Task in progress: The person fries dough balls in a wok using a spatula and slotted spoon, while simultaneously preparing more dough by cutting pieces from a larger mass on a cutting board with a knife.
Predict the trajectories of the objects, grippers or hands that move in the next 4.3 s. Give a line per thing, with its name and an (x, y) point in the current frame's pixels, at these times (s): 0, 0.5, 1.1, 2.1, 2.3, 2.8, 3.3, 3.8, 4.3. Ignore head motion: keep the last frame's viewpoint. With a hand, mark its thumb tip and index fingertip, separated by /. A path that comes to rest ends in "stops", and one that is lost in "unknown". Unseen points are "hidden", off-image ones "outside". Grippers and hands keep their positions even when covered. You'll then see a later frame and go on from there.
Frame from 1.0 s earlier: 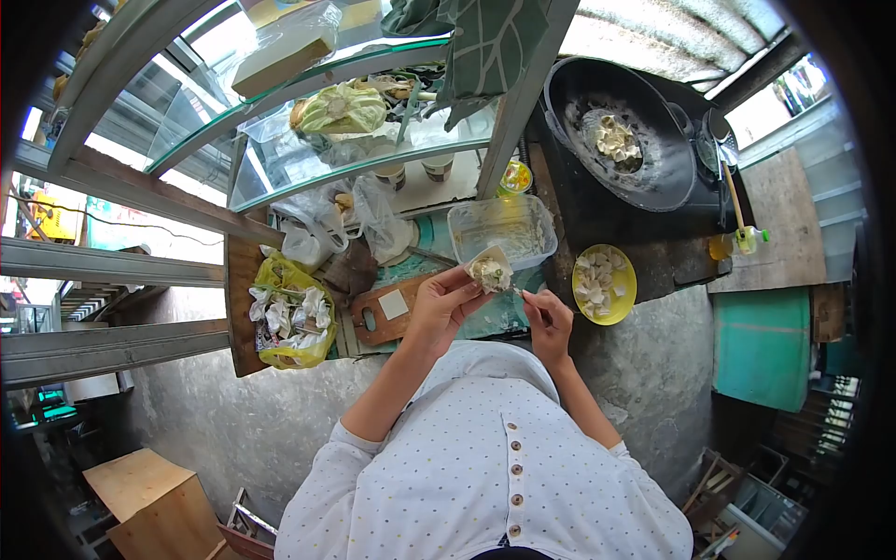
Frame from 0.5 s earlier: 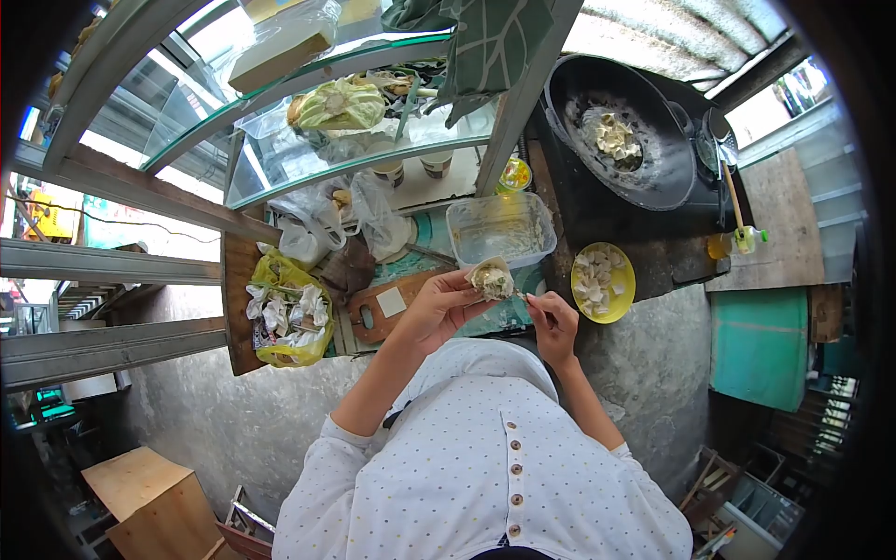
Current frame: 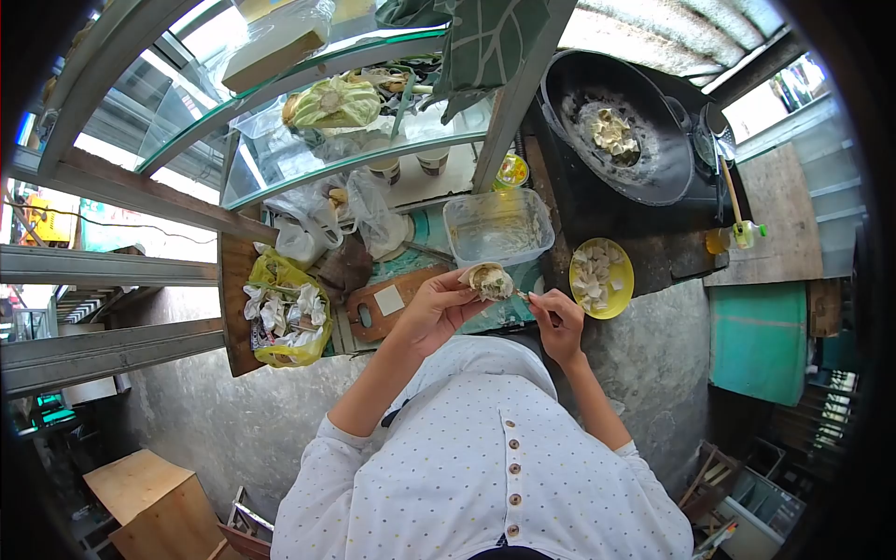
dumpling wrapper with filling: (489, 280) (487, 280) (488, 283) (487, 282) (452, 260) (491, 267) (497, 279) (497, 287) (500, 287)
small metal spoon: (518, 294) (522, 295) (522, 296) (534, 297) (560, 274) (523, 286) (530, 292) (537, 291) (541, 292)
left hand: (474, 288)/(487, 269) (470, 287)/(485, 273) (472, 290)/(484, 273) (476, 291)/(488, 273) (445, 271)/(452, 252) (482, 281)/(489, 261) (489, 290)/(498, 266) (489, 298)/(501, 274) (493, 297)/(501, 271)
right hand: (531, 304)/(529, 295) (537, 306)/(535, 297) (537, 311)/(535, 300) (555, 310)/(554, 302) (582, 302)/(581, 295) (538, 298)/(533, 299) (544, 299)/(540, 294) (559, 296)/(555, 291) (560, 299)/(556, 299)

